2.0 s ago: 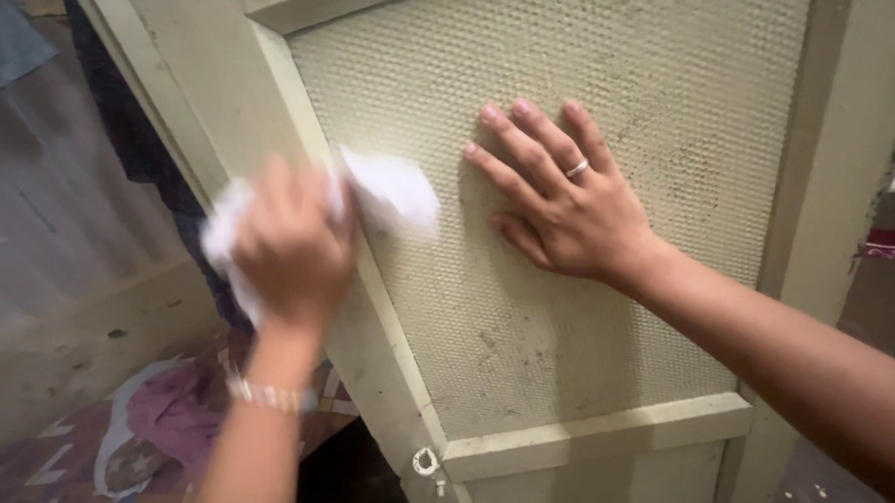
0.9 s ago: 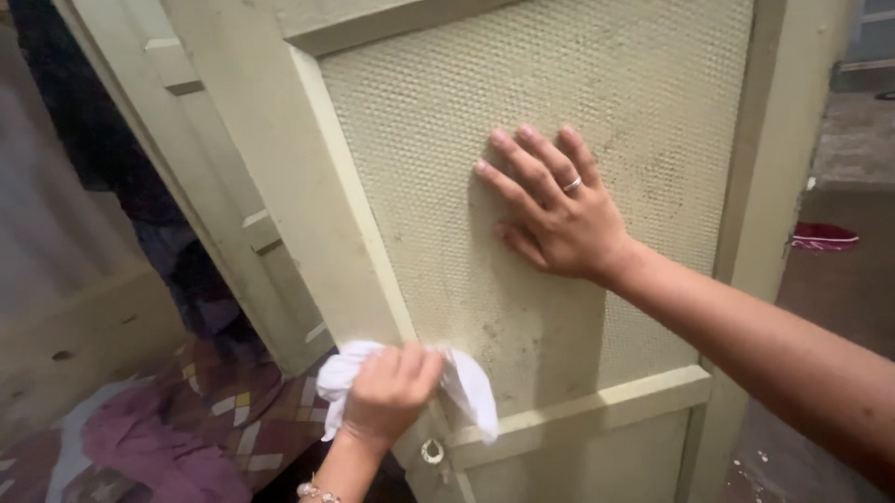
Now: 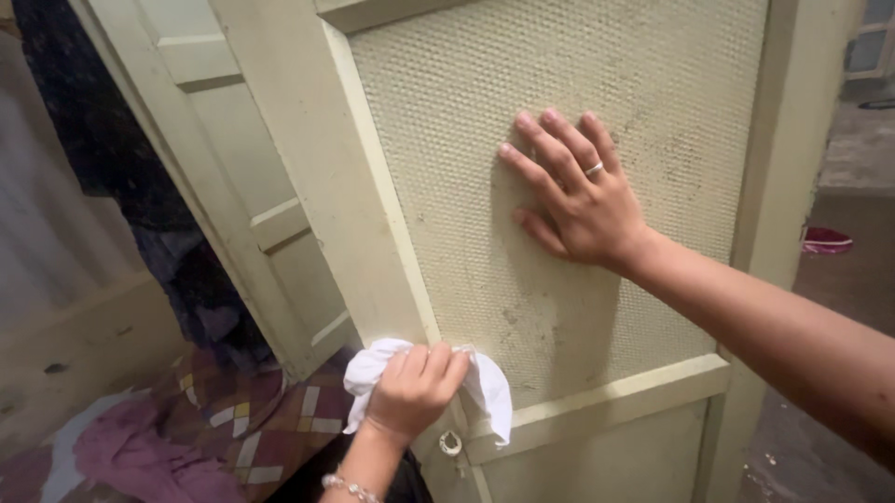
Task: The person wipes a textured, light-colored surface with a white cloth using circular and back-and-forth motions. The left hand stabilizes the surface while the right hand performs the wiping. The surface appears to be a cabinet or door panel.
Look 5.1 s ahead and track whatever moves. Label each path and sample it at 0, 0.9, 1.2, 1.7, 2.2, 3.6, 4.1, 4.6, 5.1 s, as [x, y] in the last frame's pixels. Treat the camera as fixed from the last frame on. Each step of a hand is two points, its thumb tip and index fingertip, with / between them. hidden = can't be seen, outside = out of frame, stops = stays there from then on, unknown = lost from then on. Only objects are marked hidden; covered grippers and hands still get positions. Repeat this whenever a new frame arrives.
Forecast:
white cloth: [427, 380] [450, 353] [478, 182] outside outside outside outside outside outside
left hand: [464, 343]/[447, 350] [462, 319]/[446, 329] [480, 153]/[462, 122] outside/[211, 4] outside/[209, 3] outside/[214, 18] outside/[192, 22] outside/[218, 22] outside/[180, 40]
right hand: [514, 209]/[507, 145] [510, 205]/[494, 139] [490, 181]/[458, 126] outside outside outside outside outside outside

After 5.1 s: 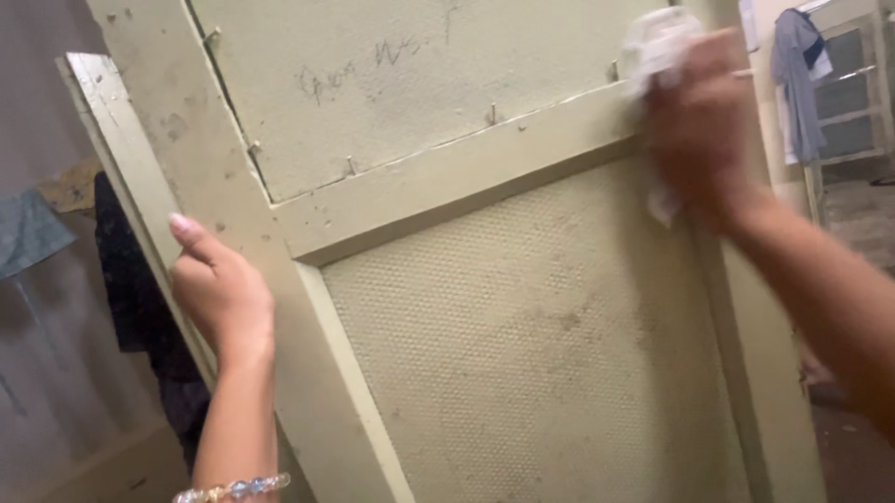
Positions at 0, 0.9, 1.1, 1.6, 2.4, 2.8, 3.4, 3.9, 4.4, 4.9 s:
white cloth: [663, 70] [655, 65] [676, 67] [361, 180] [799, 285] [765, 211] [716, 106] [770, 199] [801, 353] [748, 136]
left hand: [179, 214]/[234, 270] [186, 207]/[240, 271] [184, 206]/[246, 264] [189, 198]/[245, 257] [324, 387]/[340, 432] [347, 434]/[342, 450] [699, 372]/[670, 300] [698, 363]/[669, 291] [695, 357]/[666, 286] [695, 354]/[665, 285]
right hand: [664, 70]/[689, 37] [656, 72]/[672, 53] [668, 65]/[661, 90] [361, 203]/[336, 163] [775, 290]/[784, 274] unknown

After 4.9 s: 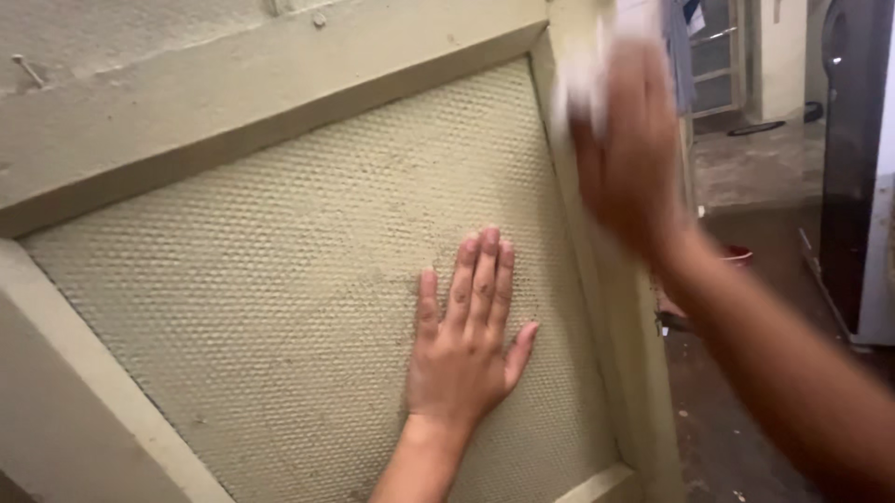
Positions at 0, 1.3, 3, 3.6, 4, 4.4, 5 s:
white cloth: [598, 77] [585, 44] [603, 179] [571, 130] [646, 309] [606, 99] [576, 94]
right hand: [591, 128]/[610, 104] [597, 43]/[609, 25] [593, 219]/[611, 187] [584, 111]/[592, 96] [621, 322]/[640, 298] [600, 160]/[615, 127] [575, 68]/[584, 62]

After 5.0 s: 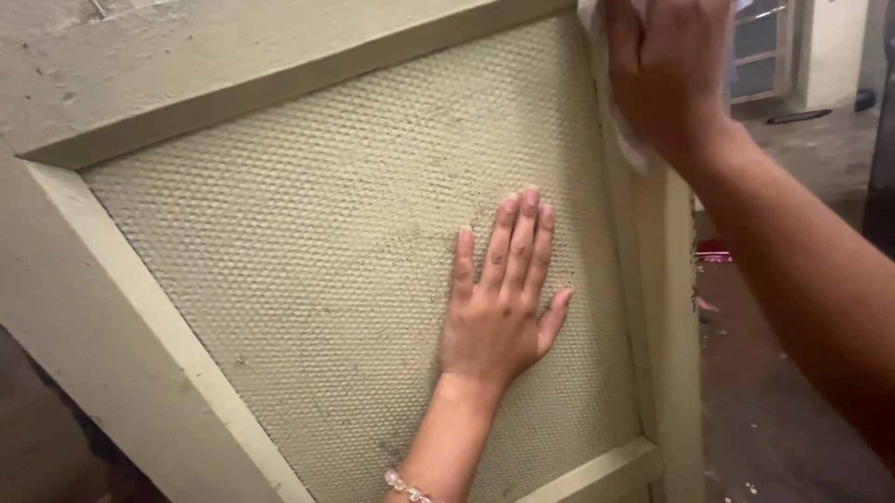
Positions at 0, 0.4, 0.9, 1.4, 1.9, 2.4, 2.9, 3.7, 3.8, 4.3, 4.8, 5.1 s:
white cloth: [615, 49] [686, 340] [641, 428] [593, 471] outside [643, 428] [278, 352] [43, 219] [224, 173] [587, 240] [462, 54] [401, 18]
left hand: [565, 286]/[544, 208] [570, 278]/[549, 196] outside/[506, 493] outside outside outside [192, 474]/[107, 445] outside outside [67, 335]/outside [257, 359]/[169, 254] [256, 382]/[133, 261]
right hand: [617, 19]/[627, 13] [651, 357]/[654, 348] [592, 459]/[610, 423] outside/[541, 474] outside [596, 459]/[610, 415] [279, 395]/[272, 346] [121, 198]/[81, 190] [292, 163]/[251, 152] [566, 249]/[565, 237] [468, 108]/[464, 71] [405, 85]/[389, 38]

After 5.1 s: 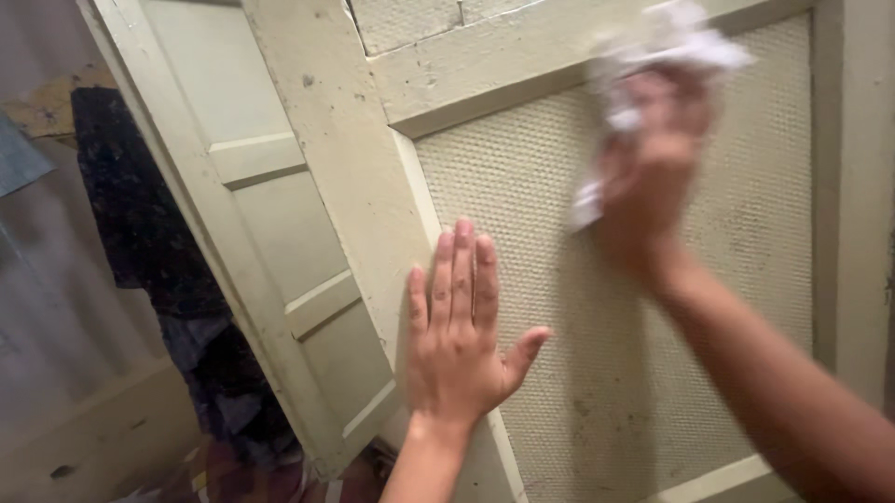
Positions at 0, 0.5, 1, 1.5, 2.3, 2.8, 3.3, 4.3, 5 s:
white cloth: [646, 77] [480, 245] [757, 97] [664, 78] [536, 265] [576, 118] [520, 439] [716, 112] [566, 423]
left hand: [547, 327]/[480, 241] [546, 364]/[451, 257] [567, 328]/[508, 242] [538, 317]/[498, 245] [537, 318]/[491, 244] [543, 337]/[477, 253] [562, 361]/[478, 264] [581, 360]/[549, 288] [596, 371]/[544, 288]
right hand: [638, 121]/[636, 90] [470, 312]/[458, 268] [726, 165]/[718, 131] [662, 108]/[628, 85] [572, 316]/[554, 287] [587, 142]/[600, 81] [530, 480]/[505, 455] [709, 136]/[683, 92] [590, 445]/[573, 432]

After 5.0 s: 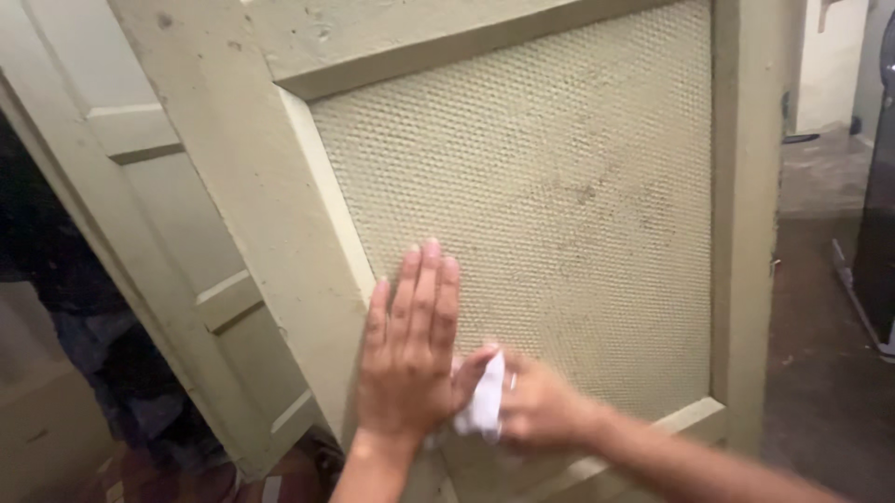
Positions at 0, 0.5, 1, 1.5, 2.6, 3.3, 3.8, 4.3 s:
white cloth: [478, 394] [503, 68] [410, 291] [443, 377] [718, 134] [540, 97] [682, 257] [612, 41]
left hand: [494, 339]/[440, 254] [496, 340]/[439, 261] [356, 333]/[286, 260] [366, 355]/[282, 272] [492, 346]/[469, 277] [484, 334]/[448, 264] [481, 333]/[446, 265] [482, 331]/[431, 267]
right hand: [501, 414]/[485, 403] [503, 109]/[476, 40] [396, 310]/[370, 286] [419, 411]/[395, 400] [677, 144]/[677, 136] [556, 51]/[550, 39] [638, 262]/[638, 244] [608, 34]/[617, 34]

